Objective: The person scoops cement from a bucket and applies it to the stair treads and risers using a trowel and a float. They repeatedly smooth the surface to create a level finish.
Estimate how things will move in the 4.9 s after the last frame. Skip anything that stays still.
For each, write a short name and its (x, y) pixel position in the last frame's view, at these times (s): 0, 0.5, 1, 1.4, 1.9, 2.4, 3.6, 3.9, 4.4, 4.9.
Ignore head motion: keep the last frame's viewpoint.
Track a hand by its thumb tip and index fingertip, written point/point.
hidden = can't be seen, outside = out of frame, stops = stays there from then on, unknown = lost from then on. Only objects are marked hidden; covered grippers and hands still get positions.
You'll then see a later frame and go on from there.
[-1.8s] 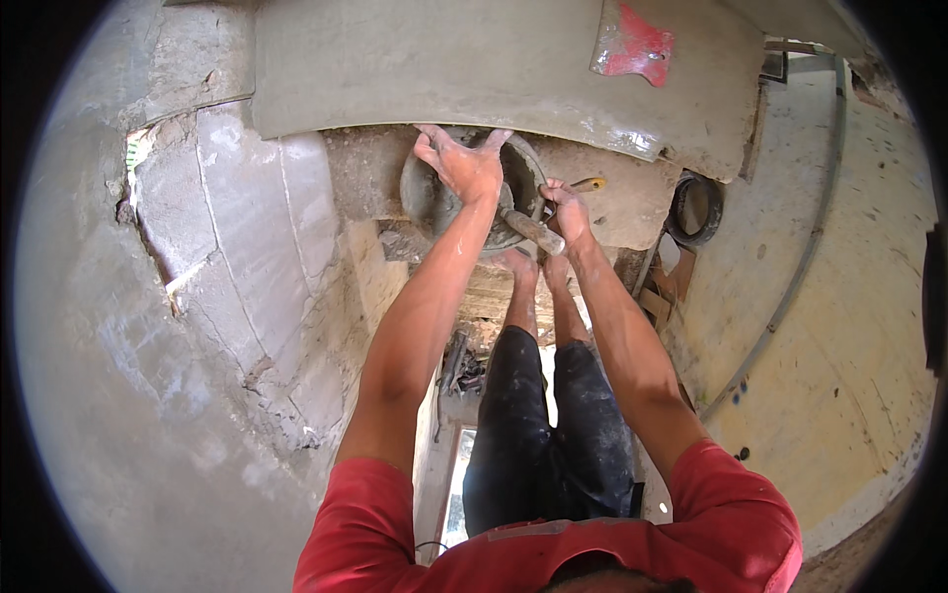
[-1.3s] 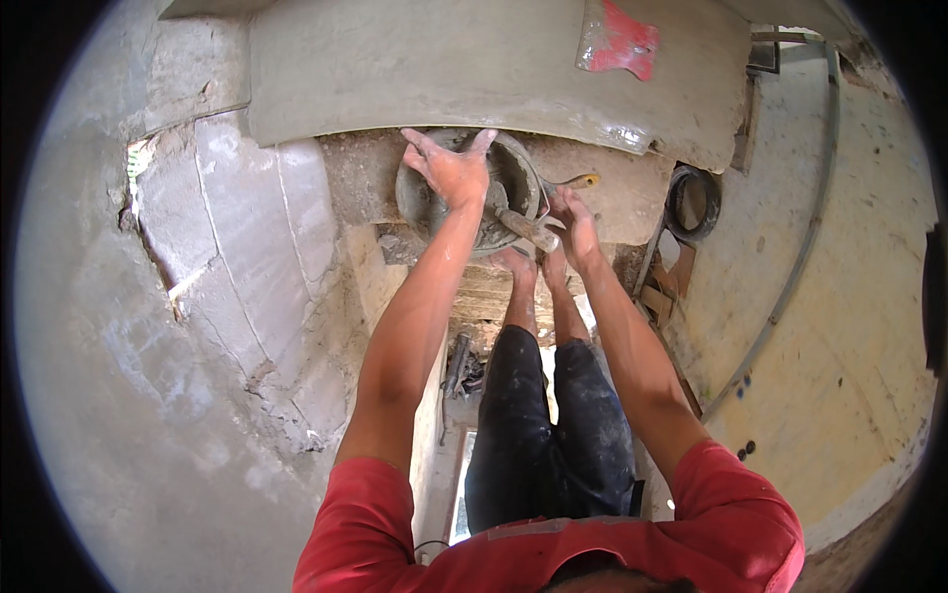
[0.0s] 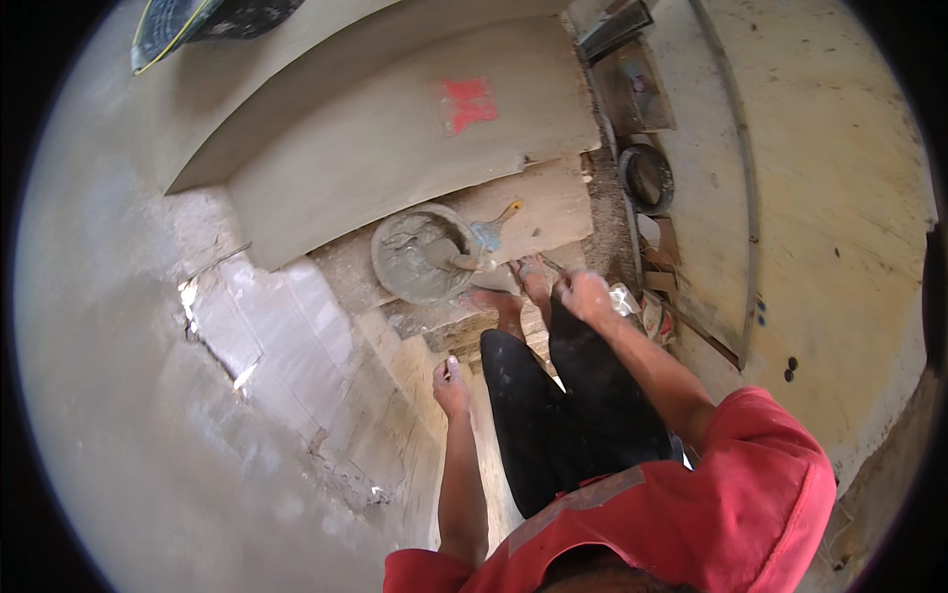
steel trowel with wooden handle: (452, 259) (452, 259) (436, 257) (446, 269) (434, 275) (435, 291) (574, 93) (565, 99) (566, 81) (579, 114)
left hand: (452, 358)/(448, 363) (426, 345)/(425, 354) (406, 291)/(403, 285) (415, 288)/(414, 286) (413, 288)/(412, 286) (407, 289)/(407, 285) (455, 126)/(446, 99) stops
right hand: (556, 282)/(565, 281) (489, 222)/(496, 213) (465, 266)/(474, 260) (479, 277)/(487, 268) (459, 289)/(469, 284) (464, 313)/(467, 293) (569, 133)/(581, 133) (560, 148)/(568, 145) (567, 128)/(579, 125) (581, 153)/(584, 155)

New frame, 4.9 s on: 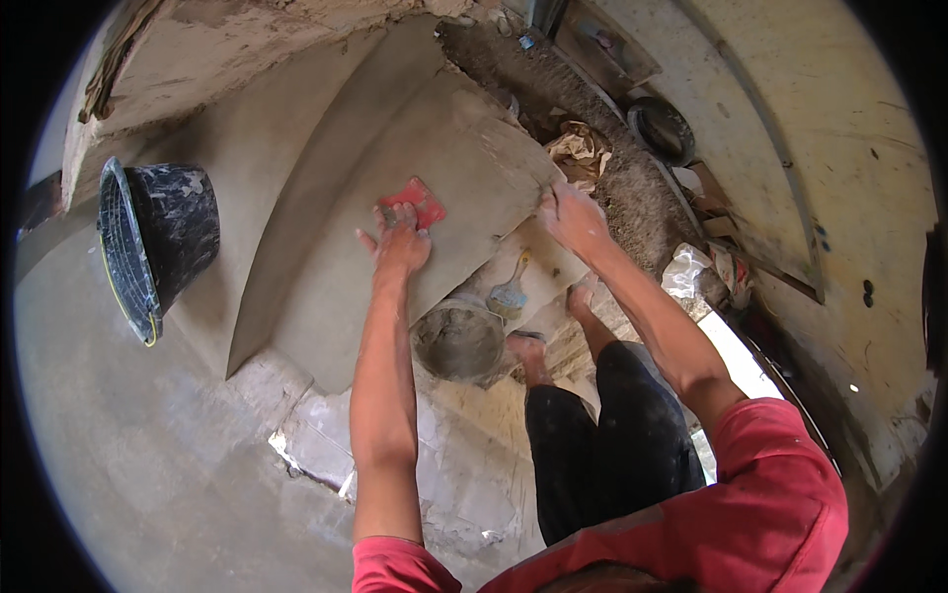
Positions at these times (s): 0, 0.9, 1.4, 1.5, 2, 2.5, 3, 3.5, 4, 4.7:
steel trowel with wooden handle: (524, 163) (500, 98) (547, 152) (560, 168) (559, 204) (522, 352) (473, 342) (478, 342) (534, 312) (541, 168)
left hand: (421, 230)/(406, 203) (473, 190)/(441, 150) (472, 195)/(439, 153) unknown
right hand: (548, 199)/(556, 194) (526, 86)/(536, 71) (580, 144)/(604, 134) (591, 160)/(613, 151) (591, 223)/(608, 228) (556, 371)/(567, 357) (491, 351)/(498, 347) (497, 357)/(505, 349) (550, 338)/(558, 317) (557, 210)/(574, 208)

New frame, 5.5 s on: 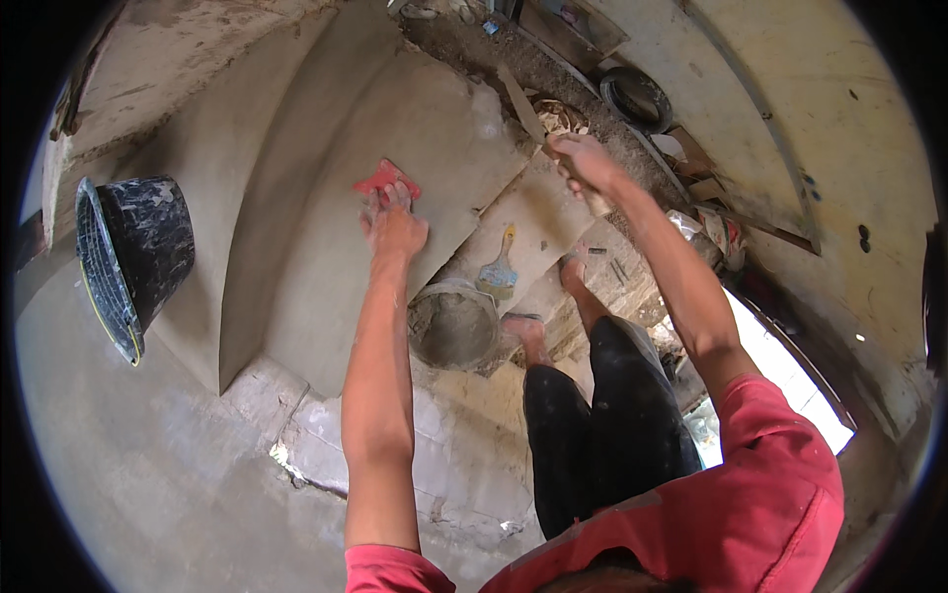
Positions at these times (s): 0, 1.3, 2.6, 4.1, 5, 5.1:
steel trowel with wooden handle: (529, 119) (544, 144) (476, 324) (461, 356) (521, 154) (510, 142)
left hand: (412, 222)/(396, 181) (405, 232)/(392, 189) (442, 356)/(439, 351) (455, 355)/(452, 345) (417, 210)/(387, 180) (418, 208)/(386, 182)
right hand: (552, 140)/(555, 156) (566, 155)/(580, 176) (491, 327)/(498, 322) (482, 389)/(487, 381) (551, 203)/(567, 183) (535, 186)/(552, 169)

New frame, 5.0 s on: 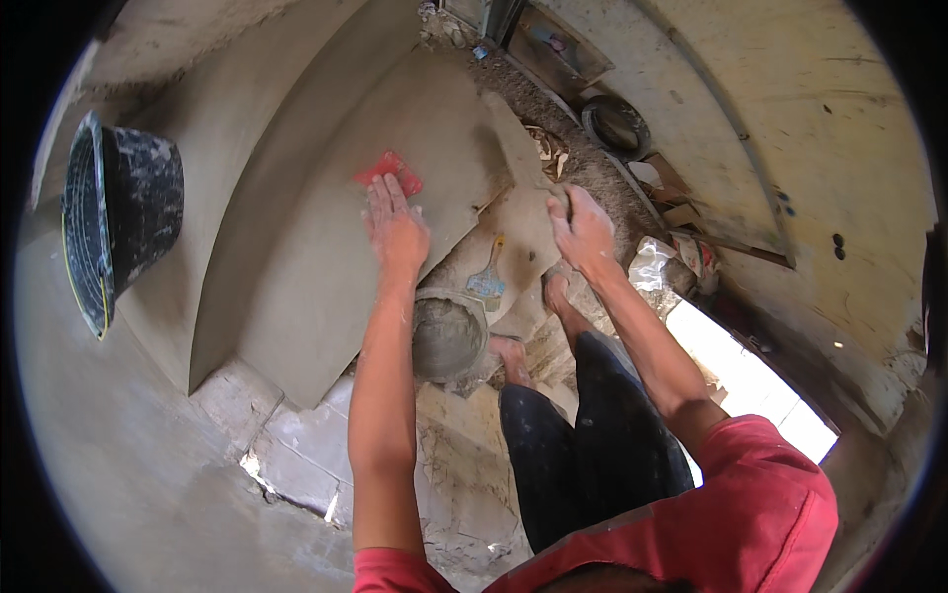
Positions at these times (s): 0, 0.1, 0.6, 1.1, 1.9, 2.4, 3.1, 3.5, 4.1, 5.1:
steel trowel with wooden handle: (523, 156) (513, 144) (456, 86) (447, 140) (461, 178) (481, 347) (460, 341) (473, 330) (442, 343) (519, 292)
left hand: (414, 208)/(386, 176) (414, 208)/(383, 179) (414, 218)/(386, 190) (414, 223)/(387, 192) (411, 220)/(389, 187) (370, 267)/(358, 249) (423, 363)/(420, 358) (426, 356)/(423, 353) (426, 359)/(423, 357) (411, 310)/(393, 290)
right hand: (551, 202)/(565, 185) (535, 186)/(550, 173) (475, 127)/(489, 125) (478, 171)/(488, 169) (496, 204)/(505, 195) (530, 353)/(543, 339) (472, 331)/(483, 325) (488, 330)/(504, 330) (458, 349)/(482, 356) (550, 326)/(546, 314)

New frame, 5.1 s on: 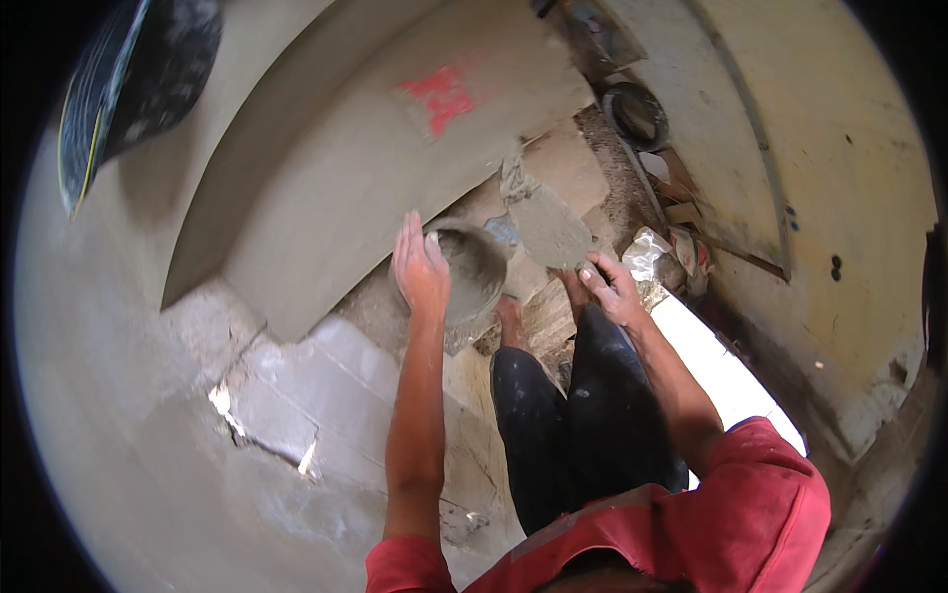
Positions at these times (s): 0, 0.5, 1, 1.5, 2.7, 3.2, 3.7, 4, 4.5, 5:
steel trowel with wooden handle: (552, 233) (594, 130) (579, 142) (572, 69) (589, 125) (555, 138) (550, 259) (480, 274) (464, 276) (463, 276)
left hand: (431, 236)/(415, 213) (469, 122)/(447, 86) (458, 115)/(430, 83) unknown
right hand: (582, 272)/(577, 261) (605, 175)/(624, 164) (596, 182)/(605, 187) (601, 93)/(613, 94) (605, 160)/(613, 163) (550, 178)/(553, 187) (571, 296)/(583, 282) (513, 280)/(518, 273) (487, 279)/(496, 276) (487, 296)/(494, 282)

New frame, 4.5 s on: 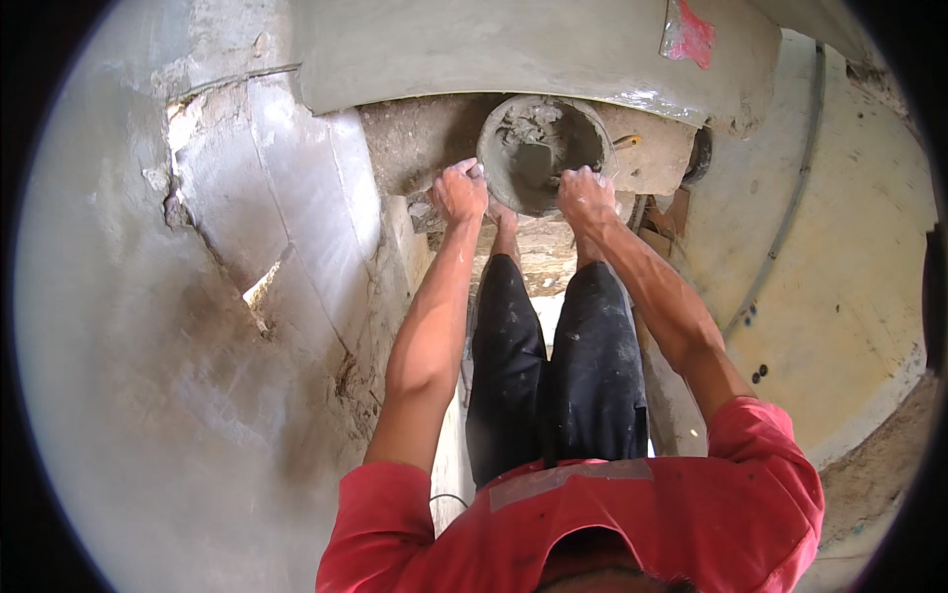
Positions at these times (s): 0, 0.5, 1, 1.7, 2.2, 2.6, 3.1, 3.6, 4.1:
steel trowel with wooden handle: (539, 166) (532, 165) (597, 204) (717, 148) (704, 145) (715, 135) (697, 169) (743, 152) (720, 146)
left hand: (477, 167)/(470, 160) (478, 167)/(471, 161) (476, 135)/(465, 118) (656, 62)/(644, 28) stops
right hand: (562, 185)/(568, 188) (546, 199)/(556, 192) (614, 239)/(626, 228) (703, 176)/(698, 182) (694, 181)/(696, 186) (704, 171)/(707, 170) (681, 208)/(693, 205) (728, 192)/(735, 187) (715, 170)/(695, 166)

